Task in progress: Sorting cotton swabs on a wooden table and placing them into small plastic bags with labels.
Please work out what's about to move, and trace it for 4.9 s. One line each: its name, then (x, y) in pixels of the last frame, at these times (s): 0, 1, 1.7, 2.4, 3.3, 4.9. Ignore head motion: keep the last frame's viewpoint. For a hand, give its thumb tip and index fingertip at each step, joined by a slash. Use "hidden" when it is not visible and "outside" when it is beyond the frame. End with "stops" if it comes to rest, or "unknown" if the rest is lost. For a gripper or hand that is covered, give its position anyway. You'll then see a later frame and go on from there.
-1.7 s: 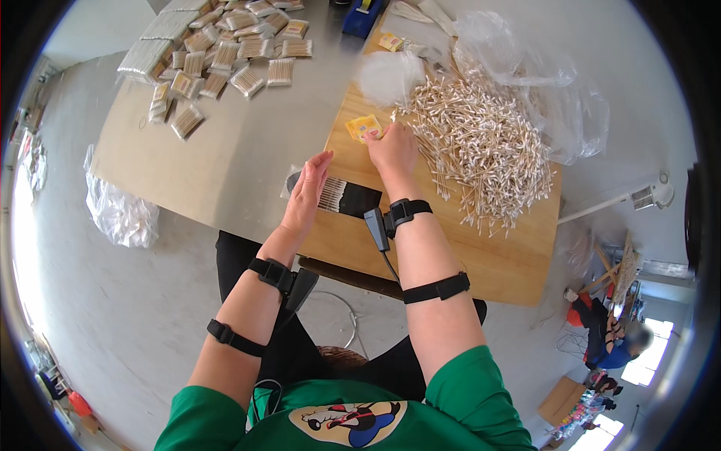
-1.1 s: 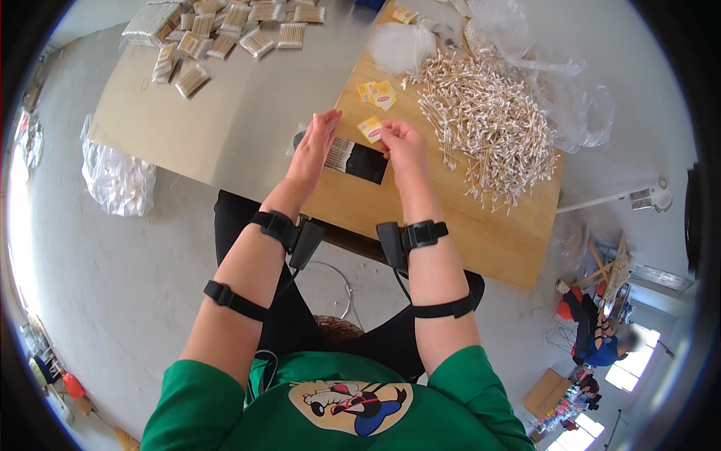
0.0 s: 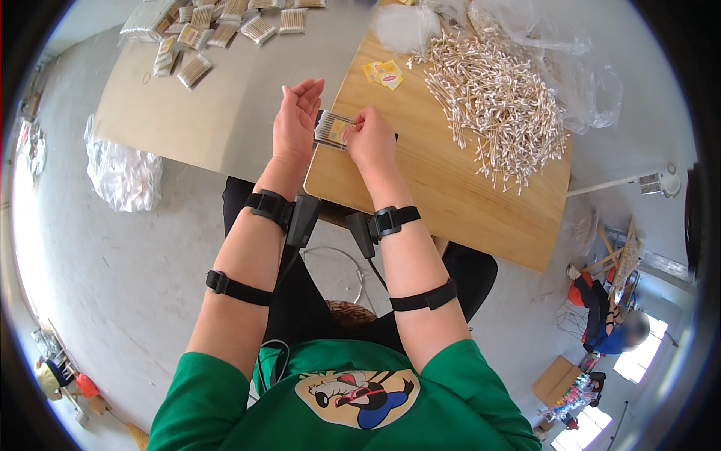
left hand: (283, 86)/(313, 80) (294, 88)/(320, 84) (309, 89)/(336, 95) (393, 164)/(400, 142) (392, 158)/(390, 153) (386, 156)/(385, 151)
right hand: (348, 127)/(356, 124) (347, 128)/(351, 123) (372, 117)/(380, 116) (418, 160)/(422, 157) (431, 163)/(436, 162) (430, 181)/(434, 180)

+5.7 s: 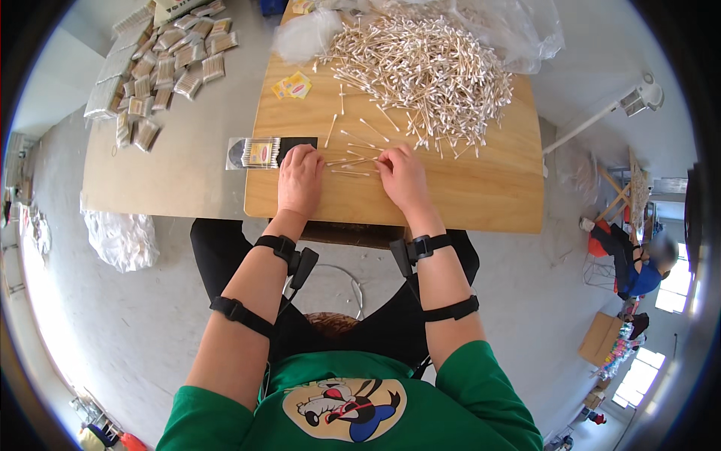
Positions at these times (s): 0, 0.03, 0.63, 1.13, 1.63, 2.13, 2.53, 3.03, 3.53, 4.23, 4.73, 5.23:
left hand: (321, 162)/(318, 157) (321, 162)/(318, 157) (321, 162)/(319, 158) (320, 161)/(318, 157) (321, 154)/(318, 153) (327, 136)/(320, 131) (323, 136)/(318, 135) (347, 142)/(341, 143) (328, 121)/(323, 121) (327, 145)/(323, 144) (346, 99)/(352, 86) (341, 118)/(344, 107)
right hand: (380, 160)/(384, 159) (380, 161)/(384, 159) (368, 168)/(373, 167) (366, 182)/(370, 179) (370, 216)/(372, 215) (376, 223)/(377, 219) (376, 142)/(376, 139) (397, 133)/(400, 131) (369, 108)/(371, 105) (375, 111)/(376, 111) (366, 157)/(367, 152) (378, 144)/(381, 141)

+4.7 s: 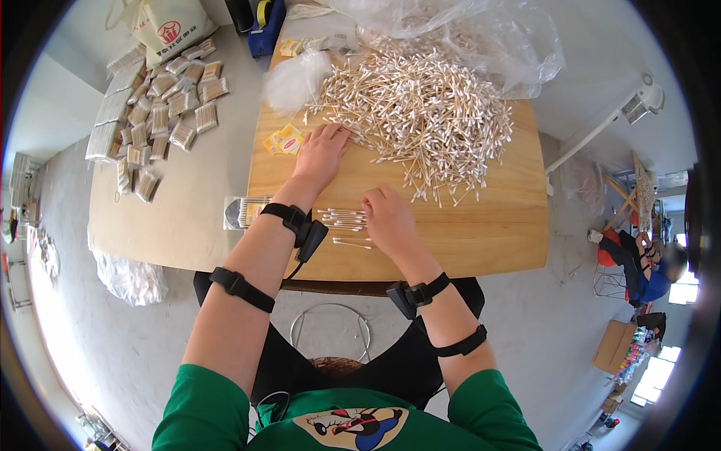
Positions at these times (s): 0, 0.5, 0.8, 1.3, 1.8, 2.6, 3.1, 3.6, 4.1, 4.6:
left hand: (343, 147)/(348, 133) (338, 169)/(340, 158) (342, 189)/(343, 181) (343, 160)/(346, 154) (345, 214)/(333, 181) (328, 192)/(327, 167) (322, 192)/(327, 169) (327, 197)/(325, 172) (348, 223)/(346, 193) (347, 220)/(346, 192)
right hand: (365, 208)/(366, 204) (377, 194)/(380, 191) (381, 199)/(382, 196) (383, 199)/(383, 197) (384, 207)/(389, 197) (375, 196)/(375, 182) (383, 190)/(373, 177) (409, 192)/(389, 182) (378, 222)/(372, 232) (380, 220)/(374, 232)

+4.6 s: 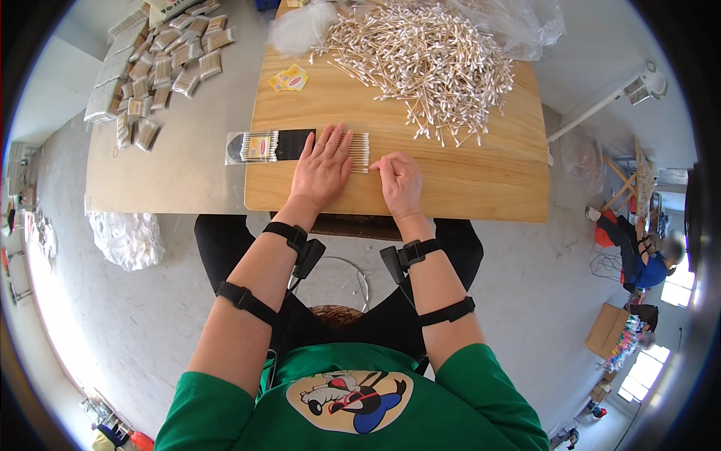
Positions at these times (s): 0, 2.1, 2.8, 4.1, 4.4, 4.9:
row of cotton swabs: (354, 152) (355, 153) (354, 153) (355, 151) (356, 150) (339, 153)
right hand: (382, 156)/(376, 169) (378, 150)/(374, 151) (375, 145)/(373, 146) (355, 166)/(365, 136) (355, 165)/(364, 136) (347, 166)/(356, 135)

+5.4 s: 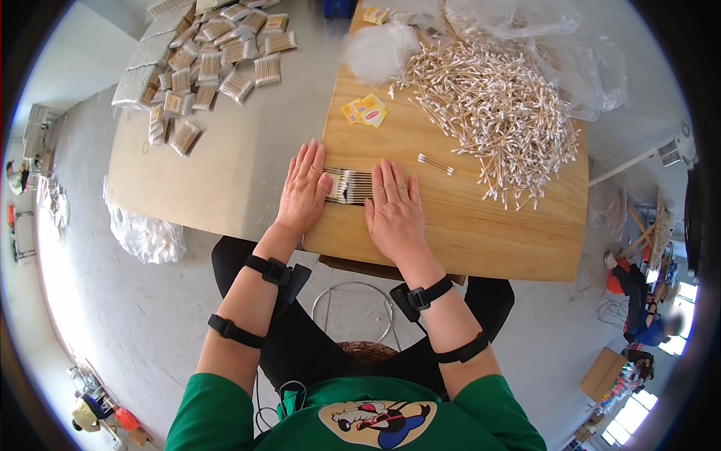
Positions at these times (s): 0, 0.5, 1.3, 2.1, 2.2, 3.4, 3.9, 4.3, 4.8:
row of cotton swabs: (363, 187) (351, 185) (355, 188) (335, 182) stops
small bunch of cotton swabs: (435, 165) (435, 165) (435, 165) (435, 165) (435, 165) (435, 165) (432, 181) (430, 193) (427, 208)
left hand: (327, 175)/(321, 145) (330, 175)/(321, 145) (281, 158)/(303, 139) unknown
right hand: (369, 201)/(379, 167) (352, 198)/(368, 165) (361, 196)/(378, 167) (359, 182)/(367, 155) (357, 182)/(366, 155) (344, 179)/(358, 154) (419, 185)/(431, 158) (413, 221)/(424, 193) (472, 191)/(479, 188)

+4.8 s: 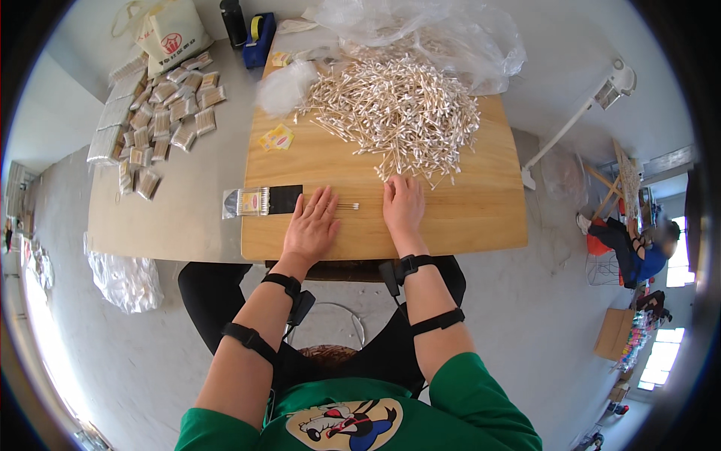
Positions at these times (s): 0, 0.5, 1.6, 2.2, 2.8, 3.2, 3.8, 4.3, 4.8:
right hand: (388, 185)/(394, 180) (370, 191)/(372, 190) (378, 197)/(380, 194) (358, 197)/(360, 194) (360, 202)/(361, 201) (374, 196)/(375, 194) (392, 197)/(392, 197) (370, 188)/(369, 187) (369, 182)/(370, 178)

